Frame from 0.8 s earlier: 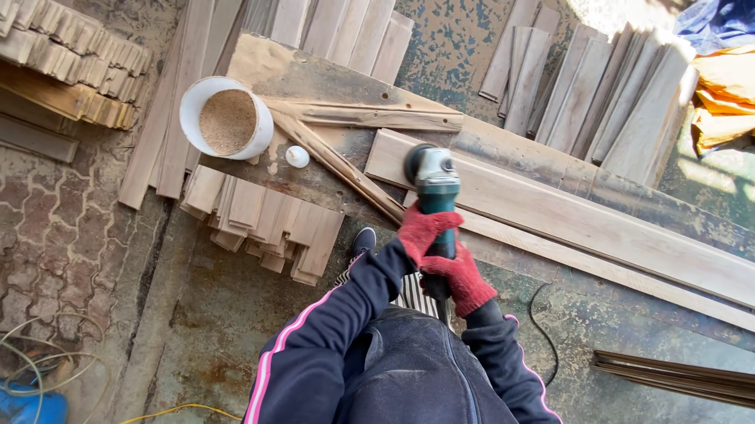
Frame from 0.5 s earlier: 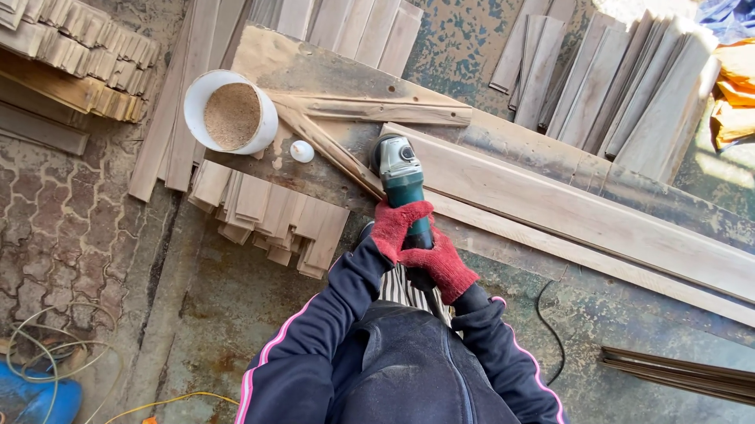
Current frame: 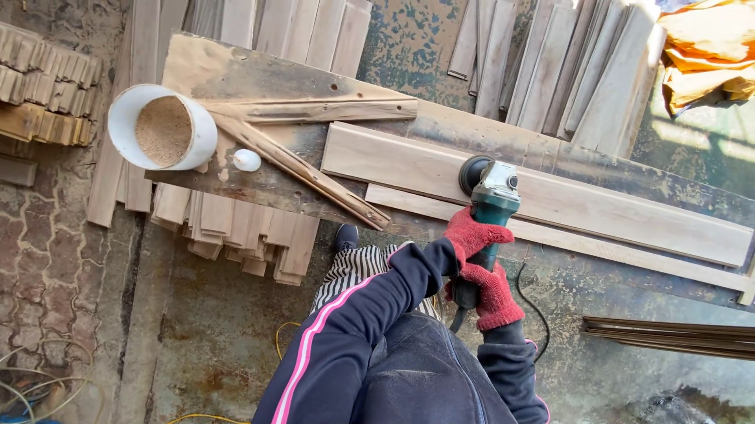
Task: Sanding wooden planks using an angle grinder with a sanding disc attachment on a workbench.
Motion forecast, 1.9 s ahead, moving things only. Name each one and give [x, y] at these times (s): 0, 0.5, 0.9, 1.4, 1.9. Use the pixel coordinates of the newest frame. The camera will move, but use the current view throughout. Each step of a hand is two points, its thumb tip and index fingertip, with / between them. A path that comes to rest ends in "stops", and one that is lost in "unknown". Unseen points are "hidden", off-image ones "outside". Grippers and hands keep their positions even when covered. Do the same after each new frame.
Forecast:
teal angle grinder with sanding disc: [491, 214] [434, 203] [462, 208] [422, 204] [523, 230]
left hand: [513, 237]/[493, 217] [462, 219]/[442, 205] [482, 226]/[462, 207] [449, 219]/[432, 204] [540, 255]/[519, 230]
right hand: [450, 269]/[460, 260] [419, 268]/[431, 254] [431, 273]/[444, 260] [410, 266]/[423, 253] [481, 281]/[489, 268]

